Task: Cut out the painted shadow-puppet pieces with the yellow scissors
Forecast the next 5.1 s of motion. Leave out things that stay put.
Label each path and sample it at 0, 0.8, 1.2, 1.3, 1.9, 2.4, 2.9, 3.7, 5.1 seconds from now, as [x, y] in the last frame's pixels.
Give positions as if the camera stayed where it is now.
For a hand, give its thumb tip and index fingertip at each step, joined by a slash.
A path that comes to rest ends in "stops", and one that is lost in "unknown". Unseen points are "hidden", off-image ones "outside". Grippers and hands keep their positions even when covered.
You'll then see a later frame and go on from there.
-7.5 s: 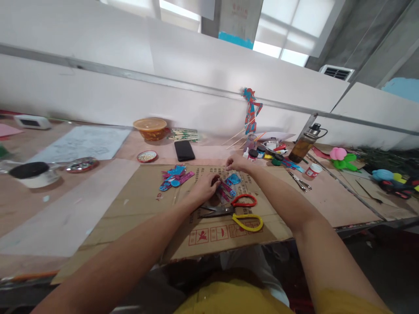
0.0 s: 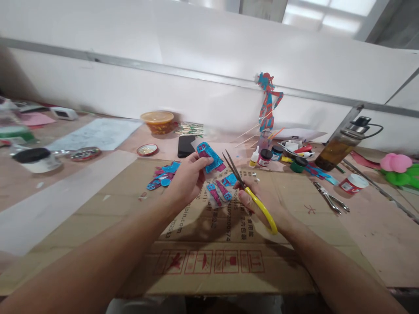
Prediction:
small blue and magenta puppet piece: [211, 159] [215, 161] [215, 161] [215, 161] [219, 162] [226, 171] [225, 171] [222, 172] [226, 177]
left hand: [218, 161]/[208, 157] [226, 162]/[215, 160] [225, 163]/[216, 160] [225, 163]/[215, 161] [228, 166]/[222, 161] [237, 175]/[232, 169] [235, 176]/[231, 170] [234, 170]/[227, 168] [235, 167]/[225, 169]
right hand: [234, 191]/[234, 193] [234, 194]/[233, 199] [233, 194]/[234, 200] [233, 194]/[235, 200] [237, 188]/[230, 187] [236, 191]/[232, 195] [234, 192]/[232, 197] [230, 193]/[231, 200] [229, 194]/[232, 202]

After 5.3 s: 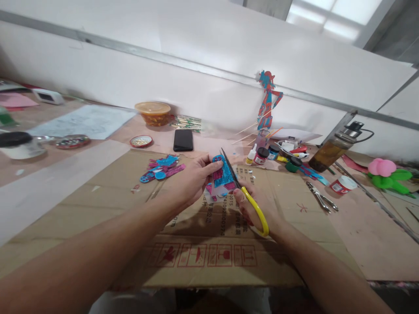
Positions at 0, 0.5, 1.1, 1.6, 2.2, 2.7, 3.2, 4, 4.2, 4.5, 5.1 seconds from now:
small blue and magenta puppet piece: [223, 173] [224, 174] [223, 176] [223, 177] [224, 178] [225, 179] stops
left hand: [232, 163]/[222, 166] [234, 167]/[227, 165] [232, 165]/[222, 167] [234, 165]/[224, 168] [235, 166]/[226, 167] [236, 166]/[229, 166] [237, 170]/[226, 175] stops
right hand: [226, 189]/[228, 198] [227, 188]/[226, 195] [224, 192]/[226, 198] [226, 191]/[226, 197] [225, 190]/[225, 196] [234, 191]/[227, 195] [234, 188]/[226, 192] stops

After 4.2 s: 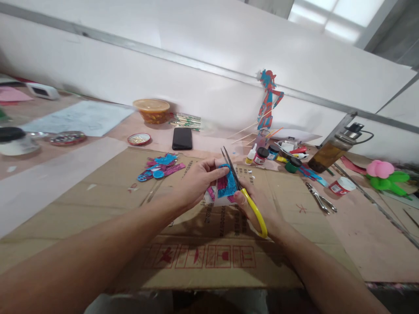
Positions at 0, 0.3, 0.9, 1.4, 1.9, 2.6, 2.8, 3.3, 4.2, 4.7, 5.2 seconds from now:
small blue and magenta puppet piece: [226, 182] [225, 182] [225, 182] [224, 184] [223, 184] [220, 184] [219, 185] [218, 185] [217, 182] [214, 184] [212, 184]
left hand: [239, 170]/[227, 175] [239, 172]/[228, 174] [241, 172]/[227, 174] [241, 172]/[229, 174] [239, 173]/[228, 174] [234, 172]/[228, 174] [235, 174]/[228, 175] [235, 173]/[232, 173] [233, 172]/[226, 176] stops

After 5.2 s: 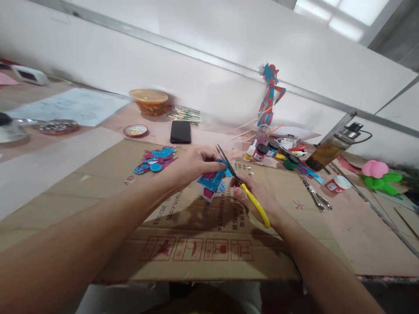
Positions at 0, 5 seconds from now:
small blue and magenta puppet piece: [211, 179] [210, 163]

